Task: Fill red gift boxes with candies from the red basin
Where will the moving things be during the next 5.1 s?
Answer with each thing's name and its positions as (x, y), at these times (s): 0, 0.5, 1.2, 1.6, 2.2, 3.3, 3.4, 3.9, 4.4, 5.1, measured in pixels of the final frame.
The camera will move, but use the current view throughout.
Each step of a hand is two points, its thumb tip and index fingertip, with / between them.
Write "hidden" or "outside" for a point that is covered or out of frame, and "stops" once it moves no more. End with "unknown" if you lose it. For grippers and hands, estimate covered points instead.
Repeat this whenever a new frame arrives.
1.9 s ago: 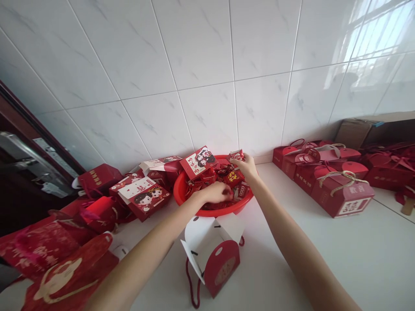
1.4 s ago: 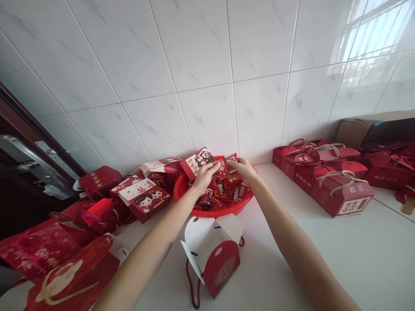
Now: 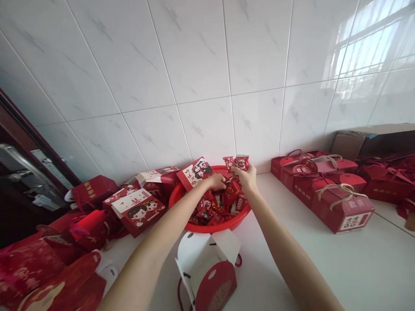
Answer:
red gift box with red cord handles: (211, 273) (211, 273) (211, 273) (211, 273) (211, 273) (211, 273) (211, 273) (214, 278) (214, 283) (222, 291)
handful of red-wrapped candies: (237, 163) (233, 166) (219, 176) (211, 181) (205, 185) (203, 202) (204, 207) (171, 293) (173, 286) (182, 300)
left hand: (224, 189)/(225, 189) (213, 194)/(219, 190) (209, 189)/(207, 185) (208, 184)/(204, 190) (205, 182)/(200, 193) (200, 188)/(205, 195) (195, 199)/(201, 203) (182, 273)/(196, 242) (174, 288)/(191, 239) (209, 304)/(206, 242)
right hand: (231, 166)/(237, 163) (228, 169)/(233, 165) (218, 181)/(220, 174) (212, 187)/(211, 176) (202, 195)/(204, 181) (209, 204)/(214, 191) (213, 209)/(215, 193) (207, 261)/(202, 247) (205, 270)/(207, 258) (214, 284)/(213, 276)

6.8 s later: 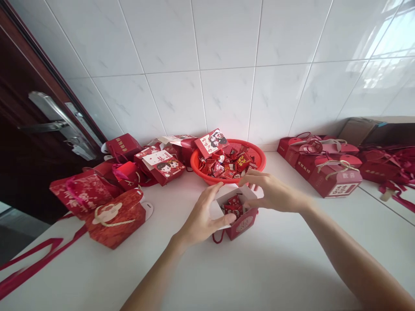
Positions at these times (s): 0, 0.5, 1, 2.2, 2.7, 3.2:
left hand: (233, 216)/(225, 182) (216, 204)/(224, 189) (229, 209)/(222, 181) (227, 203)/(231, 201) (210, 210)/(216, 196) (217, 199)/(220, 187)
right hand: (244, 204)/(238, 191) (251, 242)/(242, 214) (252, 227)/(244, 210) (248, 197)/(249, 200) (239, 206)/(235, 203) (234, 200)/(233, 200)

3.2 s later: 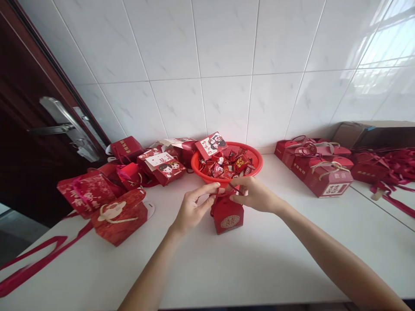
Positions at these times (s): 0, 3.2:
red gift box with red cord handles: (228, 213) (358, 184)
left hand: (216, 197)/(219, 185) (225, 199)/(228, 199)
right hand: (232, 197)/(231, 197) (329, 146)/(330, 143)

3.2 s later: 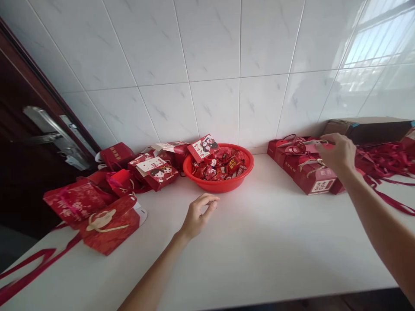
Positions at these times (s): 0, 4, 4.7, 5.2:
red gift box with beige rope handles: (121, 183) hidden (219, 207) (220, 223)
right hand: (315, 145)/(315, 141) (217, 250)/(213, 245) (225, 212)/(224, 204) (229, 220)/(221, 202)

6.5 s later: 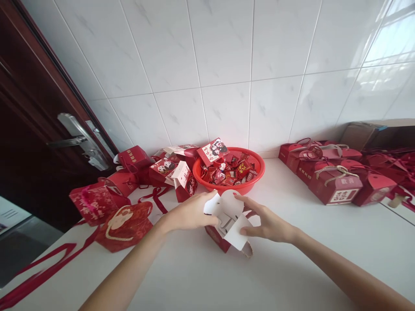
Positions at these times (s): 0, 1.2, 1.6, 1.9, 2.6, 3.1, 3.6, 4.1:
handful of red and yellow wrapped candies: hidden hidden hidden hidden (239, 157) (239, 162) (235, 166) (240, 162)
right hand: (240, 232)/(232, 195) (232, 172)/(227, 169) (233, 182)/(227, 174) (234, 177)/(234, 179) (245, 149)/(246, 153) (243, 151)/(243, 154) (235, 162)/(237, 158) (238, 156)/(240, 155)

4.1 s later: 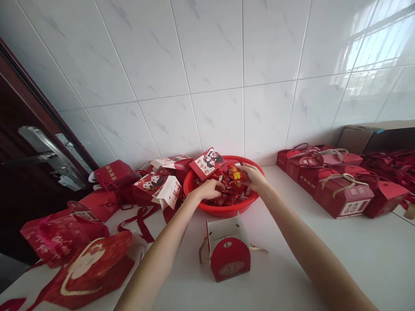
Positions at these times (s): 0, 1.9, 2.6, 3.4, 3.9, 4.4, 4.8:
red and white box with cartoon couple: (207, 162) (207, 162) (210, 160) (211, 162) (213, 162) (216, 163) (216, 163)
left hand: (217, 194)/(226, 191) (228, 188)/(232, 187) (220, 172)/(222, 173) (219, 175)/(226, 179) (226, 193)/(229, 186) (226, 186)/(228, 185) (226, 190)/(226, 189)

